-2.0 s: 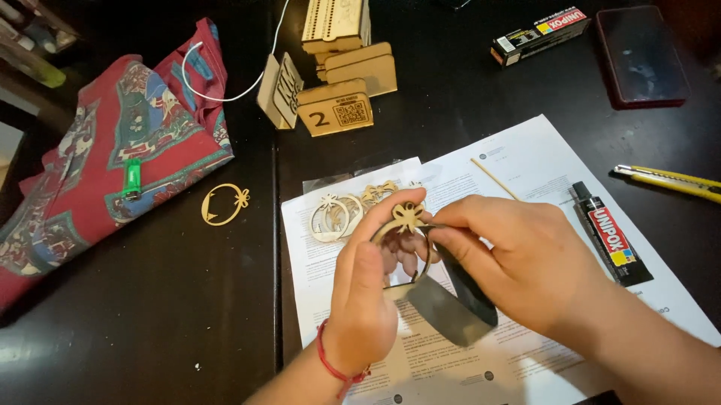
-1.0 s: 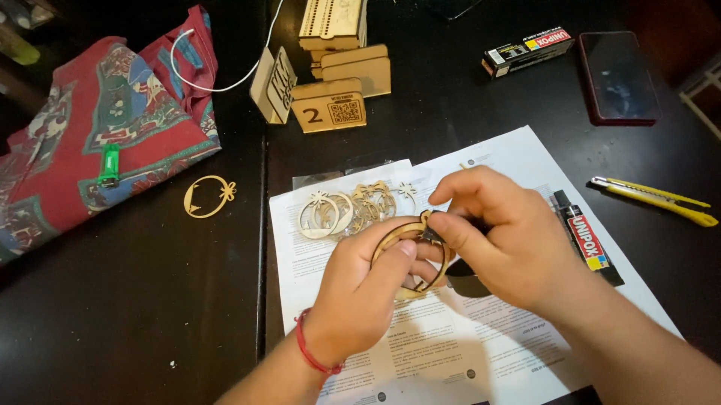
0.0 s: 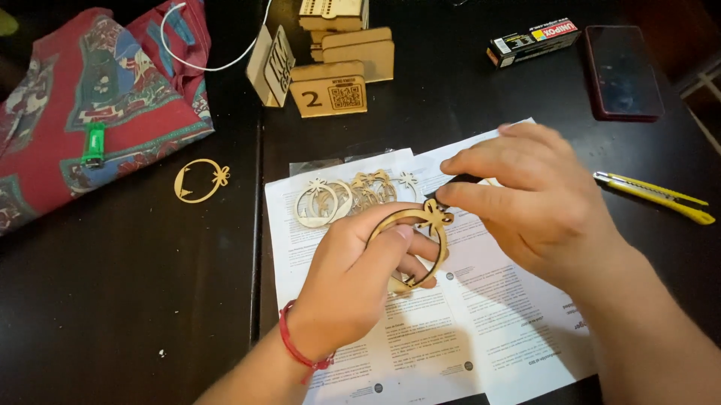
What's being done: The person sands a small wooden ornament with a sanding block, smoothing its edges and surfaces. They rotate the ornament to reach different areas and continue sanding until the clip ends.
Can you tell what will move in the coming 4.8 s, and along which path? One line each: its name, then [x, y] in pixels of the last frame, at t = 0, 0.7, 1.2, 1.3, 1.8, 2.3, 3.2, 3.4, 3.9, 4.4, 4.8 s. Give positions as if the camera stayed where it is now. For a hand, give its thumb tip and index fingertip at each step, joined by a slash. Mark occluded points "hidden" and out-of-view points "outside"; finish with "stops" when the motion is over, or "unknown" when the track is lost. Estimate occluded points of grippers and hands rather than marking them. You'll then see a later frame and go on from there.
wooden ring ornament with bow: [407, 246] [402, 252] [393, 241] [396, 241] [387, 230] [393, 237] [410, 203] [412, 207] [417, 207] [430, 207] [425, 205]
dark curled sandpaper strip: [460, 182] [510, 121] [519, 117] [506, 136] [501, 145] [482, 155] [466, 233] [445, 253] [455, 265] [460, 264] [454, 240]
left hand: [402, 229]/[438, 223] [406, 223]/[424, 237] [392, 214]/[412, 221] [395, 215]/[419, 222] [383, 207]/[409, 208] [389, 215]/[418, 213] [404, 227]/[409, 165] [409, 232]/[426, 169] [404, 233]/[424, 188] [400, 245]/[426, 191] [411, 236]/[426, 196]
right hand: [477, 184]/[449, 199] [461, 181]/[438, 208] [467, 166]/[440, 195] [451, 180]/[424, 200] [459, 185]/[433, 201] [434, 207]/[417, 212] [480, 201]/[481, 185] [446, 211]/[440, 201] [441, 212]/[443, 225] [435, 223]/[439, 235] [449, 206]/[453, 202]

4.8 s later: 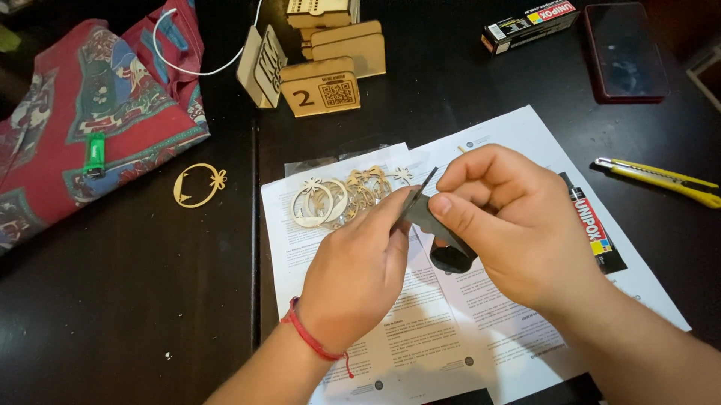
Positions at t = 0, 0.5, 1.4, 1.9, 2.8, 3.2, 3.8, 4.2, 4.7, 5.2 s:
wooden ring ornament with bow: [415, 199] [422, 199] [413, 176] [408, 184] [416, 215] [419, 222] [463, 283] [476, 287] [389, 204] [404, 211]
dark curled sandpaper strip: [444, 234] [433, 233] [441, 212] [437, 210] [447, 239] [445, 230] [473, 172] [485, 154] [436, 179] [439, 198]
left hand: [402, 231]/[417, 191] [410, 243]/[415, 169] [405, 217]/[408, 189] [410, 222]/[401, 198] [429, 258]/[412, 191] [438, 260]/[427, 181] [442, 267]/[441, 223] [473, 318]/[477, 242] [379, 232]/[387, 158] [409, 252]/[399, 181]
right hand: [437, 200]/[442, 195] [431, 206]/[447, 192] [429, 218]/[435, 197] [432, 209]/[416, 207] [431, 219]/[435, 229] [436, 206]/[432, 210] [478, 145]/[481, 150] [497, 144]/[506, 105] [423, 217]/[418, 204] [423, 237]/[418, 242]

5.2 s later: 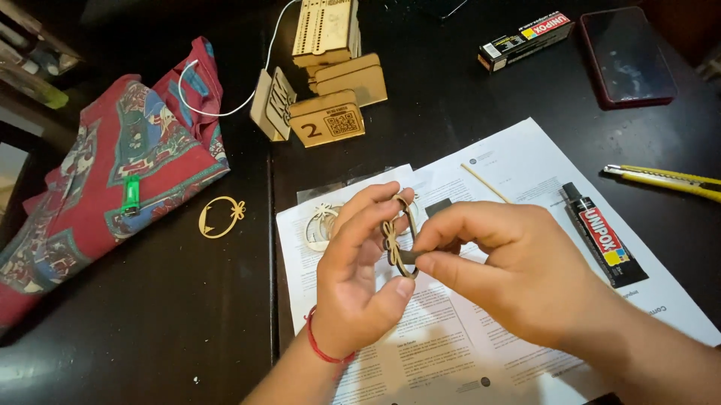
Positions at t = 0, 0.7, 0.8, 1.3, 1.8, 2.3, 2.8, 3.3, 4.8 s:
wooden ring ornament with bow: [401, 236] [407, 245] [404, 240] [375, 232] [344, 234] [362, 238] [365, 231] [360, 230] [463, 281]
dark curled sandpaper strip: [439, 219] [417, 259] [415, 257] [445, 218] [461, 190] [464, 176] [435, 211] [430, 215] [531, 169]
left hand: [410, 275]/[395, 208] [422, 279]/[408, 206] [421, 274]/[405, 204] [383, 270]/[362, 203] [325, 270]/[323, 189] [333, 266]/[350, 186] [330, 247]/[357, 186] [352, 262]/[343, 187] [451, 313]/[445, 301]
right hand: [426, 258]/[422, 263] [422, 258]/[420, 252] [421, 258]/[419, 249] [416, 274]/[390, 274] [440, 241]/[417, 251] [415, 268]/[405, 264] [401, 307]/[393, 297] [404, 303]/[395, 299] [492, 233]/[475, 242]

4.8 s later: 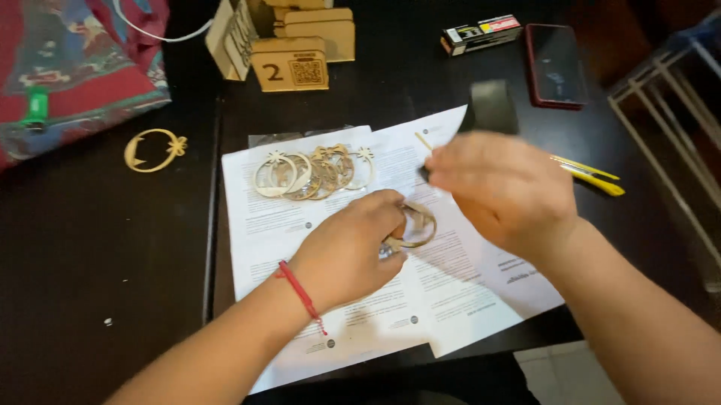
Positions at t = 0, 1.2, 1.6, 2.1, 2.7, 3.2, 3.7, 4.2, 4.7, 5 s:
dark curled sandpaper strip: [487, 115] [459, 211] [459, 209] [458, 201] [450, 205] [455, 209] [452, 215] [464, 212] [454, 215] [459, 208]
left hand: [395, 257]/[391, 245] [405, 254]/[419, 209] [404, 255]/[419, 209] [405, 253]/[418, 211] [384, 238]/[417, 212] [364, 237]/[418, 213] [391, 239]/[417, 215] stops
right hand: [446, 172]/[431, 179] [437, 266]/[422, 252] [432, 265]/[420, 251] [442, 262]/[426, 249] [429, 262]/[411, 250] [419, 262]/[405, 257] [406, 265]/[400, 258] [432, 258]/[413, 251] [417, 271]/[403, 260] [423, 261]/[412, 254]

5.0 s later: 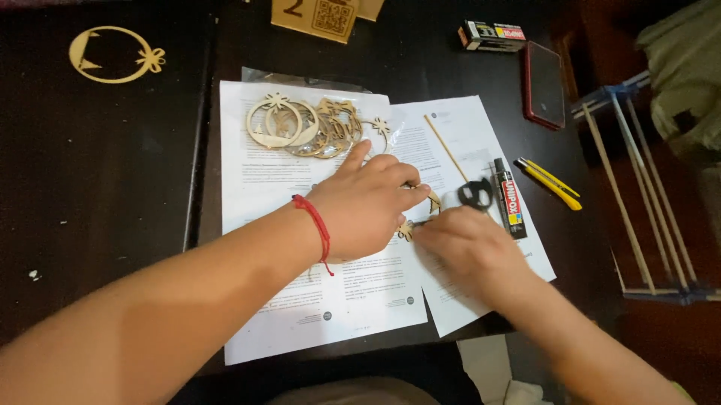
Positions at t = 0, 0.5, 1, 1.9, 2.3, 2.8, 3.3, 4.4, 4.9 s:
wooden ring ornament with bow: [419, 213] [420, 210] [418, 210] [407, 212] [401, 213] [404, 207] [409, 207] [419, 213] [419, 210]
dark curled sandpaper strip: [473, 197] [471, 202] [476, 196] [443, 195] [434, 200] [440, 196] [445, 197] [483, 210] [493, 184]
left hand: [395, 218]/[423, 194] [394, 217]/[426, 195] [393, 218]/[424, 199] [378, 217]/[423, 195] [396, 207]/[414, 198] [392, 204]/[430, 170] [392, 205]/[429, 171] [411, 229]/[426, 187] [412, 234]/[426, 183]
right hand: [427, 243]/[417, 235] [414, 240]/[408, 229] [427, 232]/[415, 223] [411, 253]/[401, 240] [398, 255]/[389, 252] [401, 250]/[392, 248] [406, 250]/[393, 245] [450, 246]/[433, 244] [455, 212]/[439, 210]

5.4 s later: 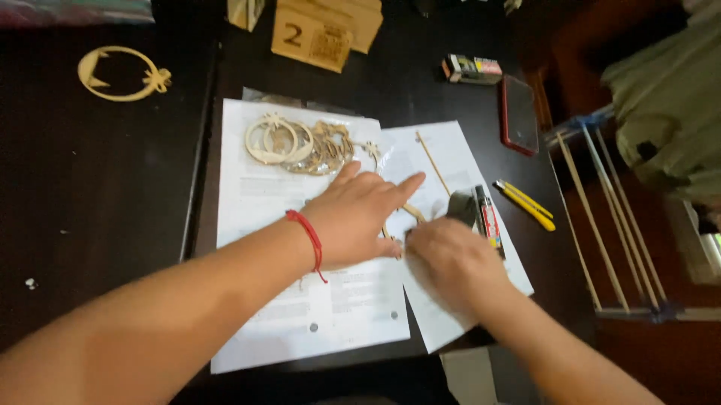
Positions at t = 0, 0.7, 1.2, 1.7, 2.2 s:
dark curled sandpaper strip: [460, 209] [460, 224] [471, 210] [466, 218] [463, 234]
left hand: [400, 249]/[420, 176] [398, 250]/[417, 181] [400, 249]/[419, 182] [398, 247]/[417, 184] [389, 235]/[420, 203]
right hand: [423, 245]/[406, 241] [426, 261]/[412, 259] [440, 246]/[428, 244] [436, 255]/[415, 249] [432, 283]/[414, 269]

